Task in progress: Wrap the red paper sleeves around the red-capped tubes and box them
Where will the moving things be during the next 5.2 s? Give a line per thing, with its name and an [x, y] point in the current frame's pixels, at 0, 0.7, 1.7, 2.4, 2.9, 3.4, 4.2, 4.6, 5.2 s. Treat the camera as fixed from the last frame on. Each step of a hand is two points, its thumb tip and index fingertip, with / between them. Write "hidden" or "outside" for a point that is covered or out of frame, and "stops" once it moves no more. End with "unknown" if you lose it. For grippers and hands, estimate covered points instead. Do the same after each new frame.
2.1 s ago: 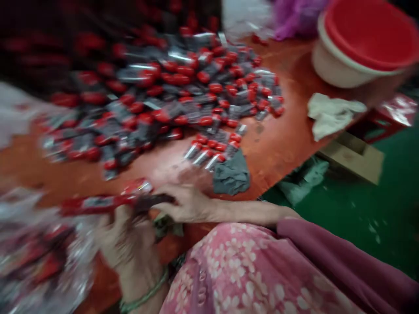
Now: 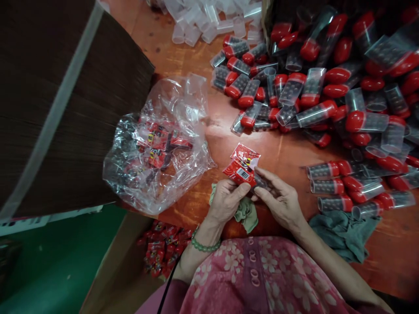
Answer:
red-capped clear tube: hidden hidden hidden hidden hidden [302, 120] [290, 151] [268, 173] [263, 185]
red printed sleeve: hidden hidden hidden hidden hidden [243, 156] [239, 159] [239, 179] [238, 190]
left hand: [248, 183]/[253, 185] [252, 184]/[264, 178] [180, 254]/[155, 233] [239, 205]/[232, 191] [240, 170]/[250, 160] [246, 167]/[248, 164] [243, 168]/[242, 170] [241, 180]/[238, 181] [250, 193]/[252, 187]
right hand: [254, 190]/[251, 169] [252, 198]/[258, 185] [250, 213]/[238, 201] [252, 182]/[252, 174] [256, 170]/[248, 170] [309, 129]/[293, 123] [309, 155]/[308, 134] [286, 175]/[278, 166] [278, 182]/[267, 171]

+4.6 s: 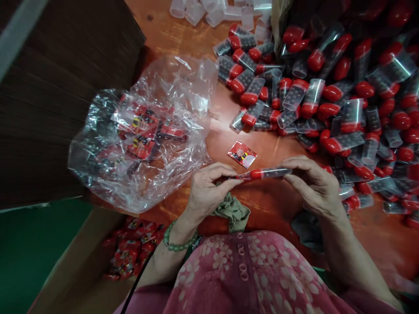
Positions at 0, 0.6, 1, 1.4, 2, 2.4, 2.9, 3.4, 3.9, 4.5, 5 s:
red-capped clear tube: [270, 174] [262, 184] [260, 184] [257, 189] [252, 191] [259, 184] [242, 173] [243, 175] [241, 175] [232, 174] [228, 173]
red printed sleeve: [240, 177] [235, 188] [235, 188] [237, 191] [235, 192] [232, 183] [217, 161] [223, 162] [216, 166] [210, 164] [207, 162]
left hand: [241, 178]/[239, 179] [248, 192]/[249, 186] [249, 190]/[251, 189] [251, 194]/[251, 199] [250, 196]/[246, 200] [242, 184]/[244, 177] [236, 168]/[239, 163] [239, 173]/[245, 168] [240, 167]/[238, 164] [228, 168]/[230, 164] [225, 167]/[229, 163]
right hand: [286, 177]/[281, 168] [278, 182]/[268, 172] [270, 184]/[260, 178] [265, 187]/[258, 182] [264, 187]/[259, 182] [269, 185]/[268, 175] [245, 180]/[246, 171] [246, 176]/[242, 179] [237, 179]/[238, 175] [237, 183]/[234, 172] [234, 182]/[231, 172]

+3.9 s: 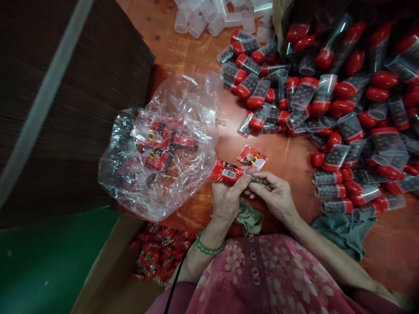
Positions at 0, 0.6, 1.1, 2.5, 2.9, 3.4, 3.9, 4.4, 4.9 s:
red-capped clear tube: [252, 181] [243, 180] [239, 179] [237, 184] [124, 281] hidden hidden hidden hidden
red printed sleeve: [227, 173] [221, 171] [218, 170] [240, 185] [124, 287] hidden hidden hidden hidden
red-capped clear tube: [261, 117] [261, 117] [261, 117] [261, 117] [261, 117] [261, 117] [261, 117] [262, 110] [284, 177]
red printed sleeve: hidden hidden hidden hidden hidden hidden [249, 156] [250, 158] [240, 182]
left hand: [250, 173]/[249, 169] [239, 175]/[240, 170] [236, 175]/[240, 169] [245, 195]/[253, 182] [141, 272]/[132, 273] [246, 182]/[252, 165] [247, 168]/[251, 168] [250, 164]/[254, 164] [256, 185]/[252, 182]
right hand: [248, 185]/[249, 180] [249, 189]/[244, 178] [246, 188]/[242, 177] [246, 205]/[254, 192] [253, 178]/[254, 165] [264, 170]/[253, 166] [268, 146]/[257, 140] [261, 114]/[257, 106] [284, 184]/[274, 172]

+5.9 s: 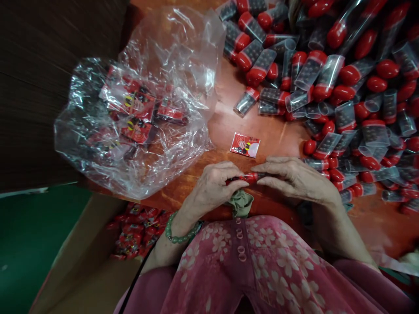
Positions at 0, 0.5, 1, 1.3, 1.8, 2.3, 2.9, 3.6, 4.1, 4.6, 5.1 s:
red-capped clear tube: [259, 177] [258, 176] [253, 162] [249, 160] [248, 160] [245, 157] [242, 158] [238, 153] [212, 182] hidden hidden
red printed sleeve: [236, 179] [240, 179] [236, 155] [230, 150] [227, 141] [221, 143] [224, 140] [239, 155] [218, 184] hidden hidden
stack of flat red sleeves: [245, 145] [245, 145] [245, 145] [245, 145] [245, 145] [245, 145] [245, 145] [245, 145] [245, 145] [244, 144] [253, 141]
left hand: [251, 183]/[248, 181] [252, 183]/[250, 186] [252, 167]/[252, 166] [248, 157]/[244, 159] [238, 148]/[244, 156] [241, 148]/[245, 149] [240, 150]/[245, 144] [244, 158]/[258, 159] [218, 192]/[229, 183] [171, 212]/[169, 199] [240, 152]/[251, 145]
right hand: [257, 183]/[249, 177] [255, 180]/[246, 178] [256, 163]/[252, 160] [251, 162]/[247, 154] [251, 167]/[249, 156] [245, 165]/[243, 157] [244, 165]/[245, 157] [242, 173]/[251, 169] [231, 193]/[236, 181] [251, 157]/[244, 152] [253, 156]/[248, 154]

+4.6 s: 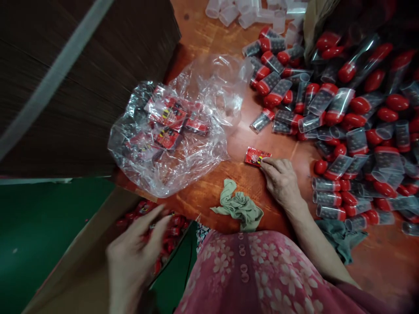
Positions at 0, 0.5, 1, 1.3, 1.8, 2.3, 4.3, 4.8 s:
red-capped clear tube: hidden [333, 161] [332, 165] [335, 166] [293, 173] [286, 181] [268, 167] [266, 169]
red printed sleeve: hidden hidden [260, 151] [260, 153] [257, 172] [256, 180] [246, 157] [246, 153]
stack of flat red sleeves: [257, 158] [266, 156] [259, 156] stops
left hand: [186, 214]/[186, 201] [254, 165]/[264, 159] [263, 163]/[263, 162] [260, 159]/[261, 162] [264, 175]/[262, 175] [265, 183]/[262, 182] [262, 162]/[260, 168] [264, 160]/[264, 161]
right hand: [263, 170]/[257, 165] [266, 169]/[260, 167] [335, 166]/[338, 149] [339, 169]/[340, 163] [300, 179]/[302, 172] [295, 186]/[291, 181] [275, 169]/[275, 166] [269, 173]/[273, 172]

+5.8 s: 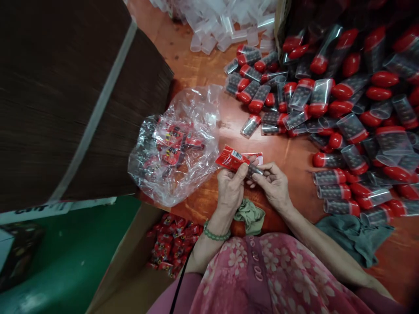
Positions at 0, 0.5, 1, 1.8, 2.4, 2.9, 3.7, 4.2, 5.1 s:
red-capped clear tube: [250, 168] [251, 167] [255, 165] [251, 162] [243, 167] [235, 174] hidden hidden hidden
red printed sleeve: [232, 159] [235, 156] [246, 159] [245, 159] [241, 166] [233, 174] hidden hidden hidden
left hand: [248, 163]/[252, 160] [253, 160]/[249, 160] [263, 167]/[262, 161] [259, 165]/[255, 157] [246, 164]/[249, 159] [243, 173]/[246, 167] unknown
right hand: [251, 175]/[257, 173] [251, 175]/[256, 172] [258, 171]/[258, 168] [255, 172]/[257, 165] [252, 175]/[256, 174] [244, 180]/[249, 176] [256, 169]/[252, 164] [255, 168]/[252, 168] [255, 136]/[252, 136]

